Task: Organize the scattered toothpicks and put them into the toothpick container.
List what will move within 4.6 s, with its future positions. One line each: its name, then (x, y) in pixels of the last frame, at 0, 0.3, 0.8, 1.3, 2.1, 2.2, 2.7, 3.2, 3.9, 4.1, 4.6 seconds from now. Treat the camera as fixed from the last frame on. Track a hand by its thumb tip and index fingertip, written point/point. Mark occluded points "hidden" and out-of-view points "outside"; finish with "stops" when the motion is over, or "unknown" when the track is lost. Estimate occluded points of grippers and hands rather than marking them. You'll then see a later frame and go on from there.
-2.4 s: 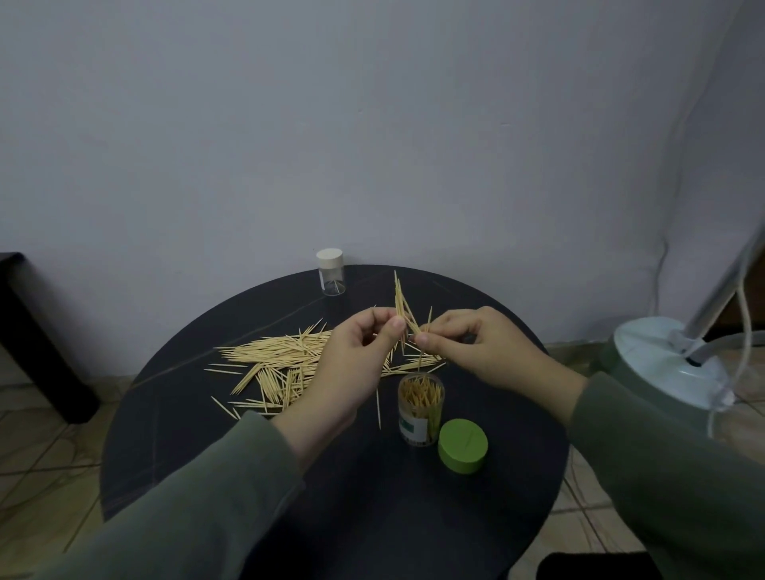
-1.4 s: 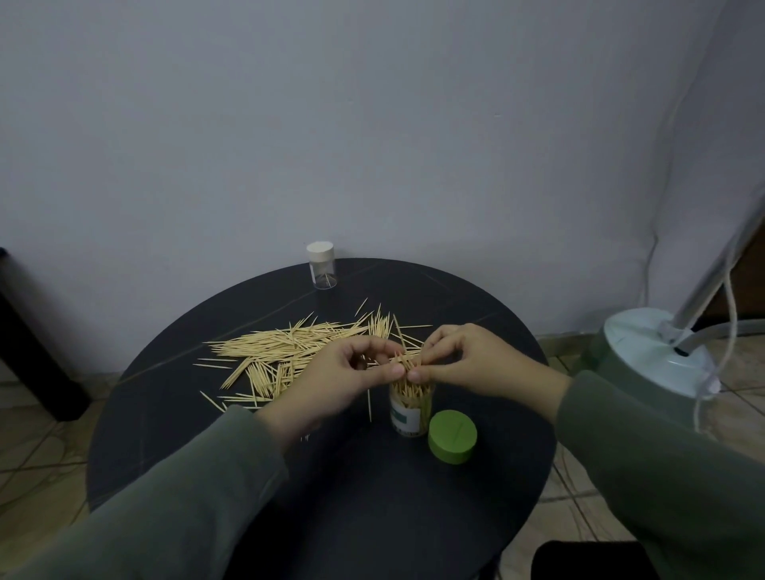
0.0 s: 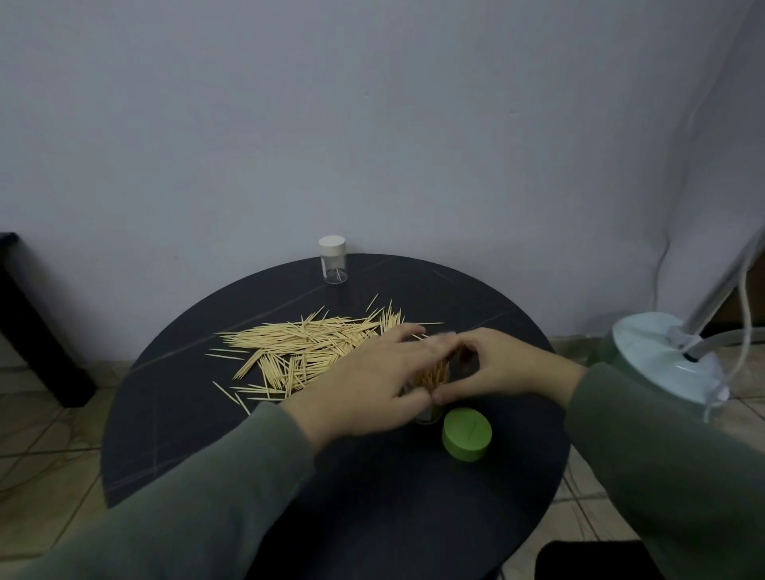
small bunch of wooden toothpicks: hidden hidden (419, 353) (414, 354) (403, 356) (403, 357) (407, 357) (412, 354) (428, 304) (425, 298) (410, 324)
left hand: (429, 386)/(461, 336) (401, 365)/(442, 344) (381, 368)/(401, 359) (384, 371)/(385, 369) (389, 351)/(395, 337) (389, 350)/(392, 334) (382, 349)/(383, 337) (384, 348)/(387, 335) (378, 316)/(377, 314) (382, 313)/(381, 313) (397, 312)/(394, 309)
right hand: (431, 398)/(422, 366) (428, 399)/(419, 365) (451, 372)/(429, 358) (421, 353)/(421, 342) (416, 345)/(407, 340) (416, 345)/(409, 340) (413, 348)/(405, 342) (419, 345)/(413, 340) (420, 310)/(420, 308) (423, 298)/(417, 294) (417, 315)/(405, 304)

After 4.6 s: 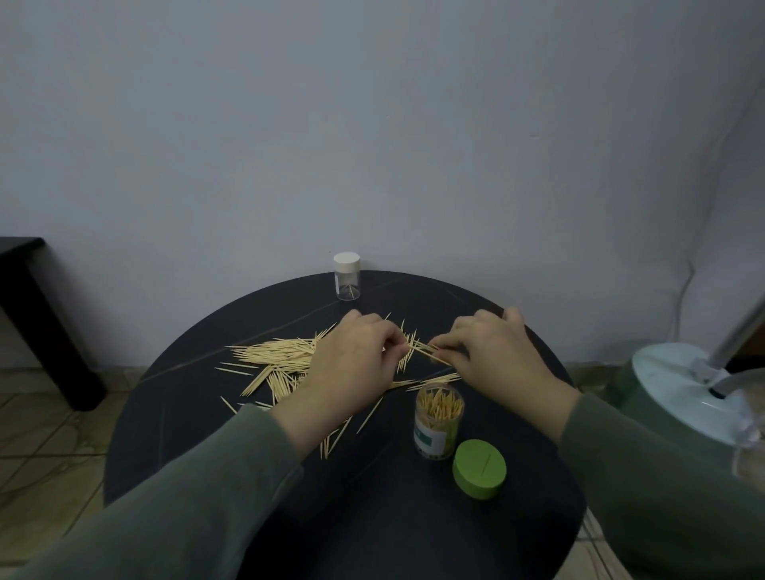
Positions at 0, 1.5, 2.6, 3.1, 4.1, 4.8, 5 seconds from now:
small bunch of wooden toothpicks: (423, 349) (436, 350) (442, 382) (432, 388) (421, 388) hidden hidden
left hand: (410, 336)/(407, 332) (429, 343)/(438, 340) (434, 398)/(442, 363) (441, 426)/(441, 400) (429, 412)/(434, 378) (388, 358)/(393, 346) (408, 350)/(381, 332)
right hand: (430, 340)/(418, 327) (434, 352)/(427, 346) (436, 391)/(430, 381) (438, 397)/(415, 357) (425, 403)/(408, 380) (437, 352)/(417, 339) (433, 377)/(428, 359)

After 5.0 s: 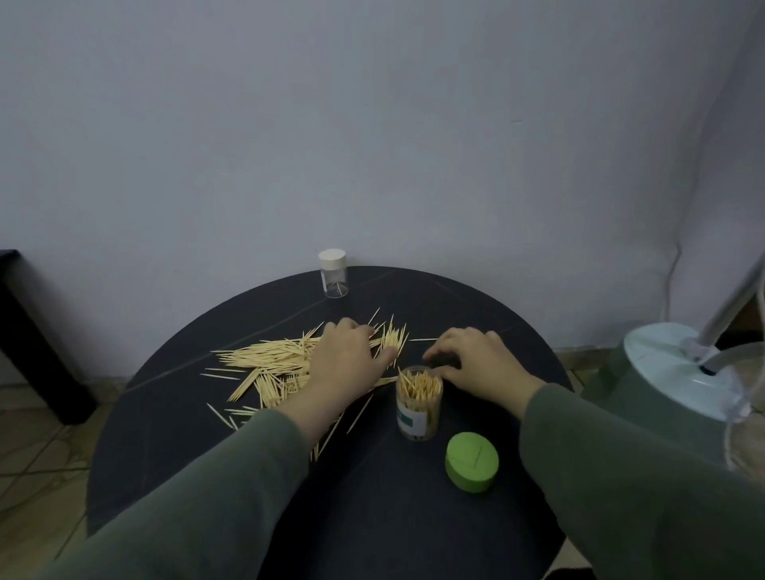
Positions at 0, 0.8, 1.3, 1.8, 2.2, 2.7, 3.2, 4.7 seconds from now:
small bunch of wooden toothpicks: (392, 340) (394, 344) (402, 347) (405, 351) (408, 351) (411, 351) (424, 326) (421, 353)
left hand: (398, 344)/(371, 327) (392, 332)/(391, 331) (420, 366)/(385, 341) (403, 352)/(402, 347) (395, 349)/(392, 341) (397, 343)/(394, 339) (399, 319)/(399, 313) (419, 367)/(419, 357)
right hand: (424, 369)/(420, 352) (408, 335)/(379, 311) (419, 354)/(398, 325) (416, 349)/(405, 341) (425, 347)/(413, 341) (434, 347)/(427, 344) (441, 334)/(434, 333) (426, 360)/(413, 353)

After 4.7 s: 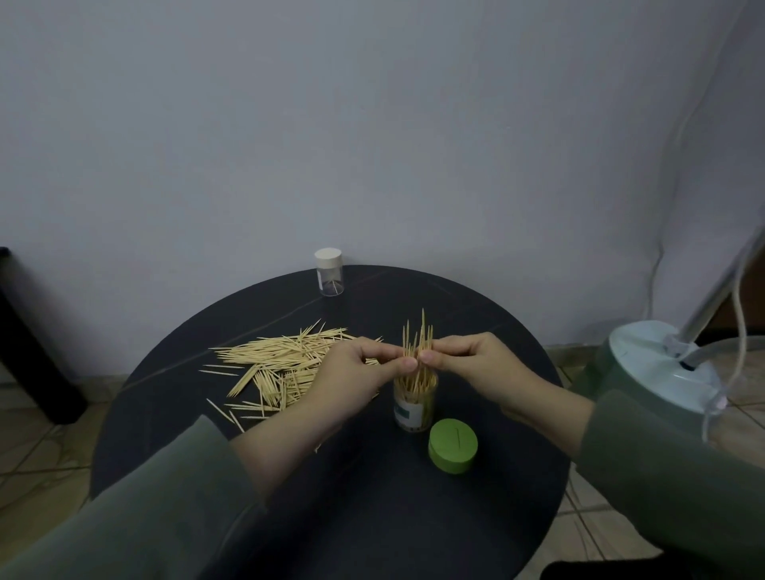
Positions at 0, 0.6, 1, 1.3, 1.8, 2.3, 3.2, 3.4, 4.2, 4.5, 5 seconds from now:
small bunch of wooden toothpicks: (418, 348) (419, 375) hidden hidden hidden hidden hidden hidden hidden hidden hidden
single wooden toothpick: hidden (450, 409) (450, 409) (450, 394) (449, 373) (415, 363) hidden hidden hidden hidden hidden
small bunch of wooden toothpicks: hidden hidden hidden hidden hidden hidden hidden hidden (418, 357) (398, 356) (386, 360)
left hand: (414, 363)/(414, 353) (405, 367)/(416, 338) (422, 385)/(420, 335) (429, 396)/(441, 347) (420, 404)/(414, 336) (418, 402)/(413, 351) (407, 396)/(405, 369) (413, 396)/(413, 352) (369, 390)/(370, 375) (369, 378)/(369, 374) (369, 376)/(367, 367)
right hand: (421, 356)/(409, 350) (429, 366)/(417, 350) (450, 394)/(439, 382) (439, 411)/(431, 406) (454, 364)/(440, 369) (409, 363)/(408, 359) (394, 381)/(381, 349) (404, 393)/(388, 367) (450, 348)/(436, 339) (410, 353)/(404, 346) (401, 355)/(392, 345)

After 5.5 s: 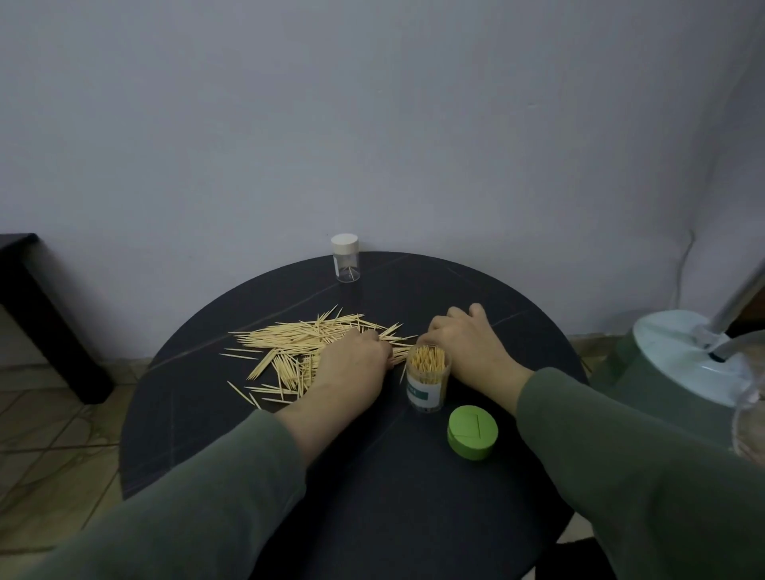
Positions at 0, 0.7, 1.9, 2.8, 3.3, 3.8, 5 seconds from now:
small bunch of wooden toothpicks: (403, 348) (426, 334) (430, 347) hidden hidden hidden hidden
small bunch of wooden toothpicks: hidden hidden hidden hidden (401, 360) (384, 365) (385, 362)
left hand: (391, 352)/(387, 347) (396, 345)/(392, 345) (429, 343)/(434, 316) (417, 378)/(452, 334) (365, 363)/(361, 362) (337, 419)/(323, 381) (366, 367)/(357, 367)
right hand: (419, 344)/(411, 338) (438, 328)/(432, 323) (431, 356)/(424, 327) (428, 390)/(419, 356) (455, 369)/(424, 350) (404, 365)/(372, 351) (404, 354)/(396, 342)

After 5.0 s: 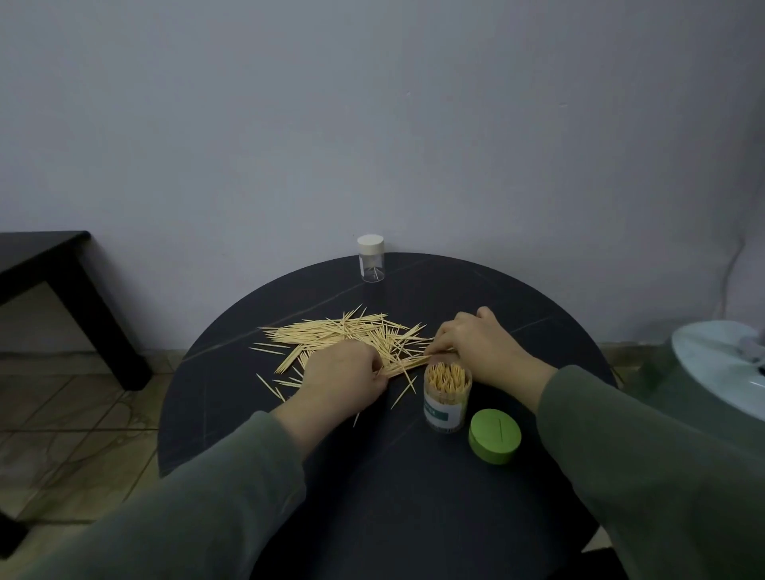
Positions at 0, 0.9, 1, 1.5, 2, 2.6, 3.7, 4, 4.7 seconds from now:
small bunch of wooden toothpicks: (408, 362) (429, 352) (435, 346) (449, 292) (453, 294) (453, 325) hidden hidden hidden
left hand: (389, 367)/(380, 366) (386, 352)/(382, 353) (385, 349)/(383, 352) (406, 320)/(410, 324) (444, 338)/(446, 332) (446, 348)/(453, 342) (459, 384)/(482, 349) (447, 371)/(455, 331) (457, 418)/(472, 358)
right hand: (427, 355)/(419, 343) (445, 345)/(436, 335) (446, 340)/(439, 331) (452, 305)/(439, 295) (454, 306)/(444, 294) (455, 334)/(443, 326) (451, 405)/(443, 381) (453, 405)/(442, 360) (448, 402)/(437, 370)

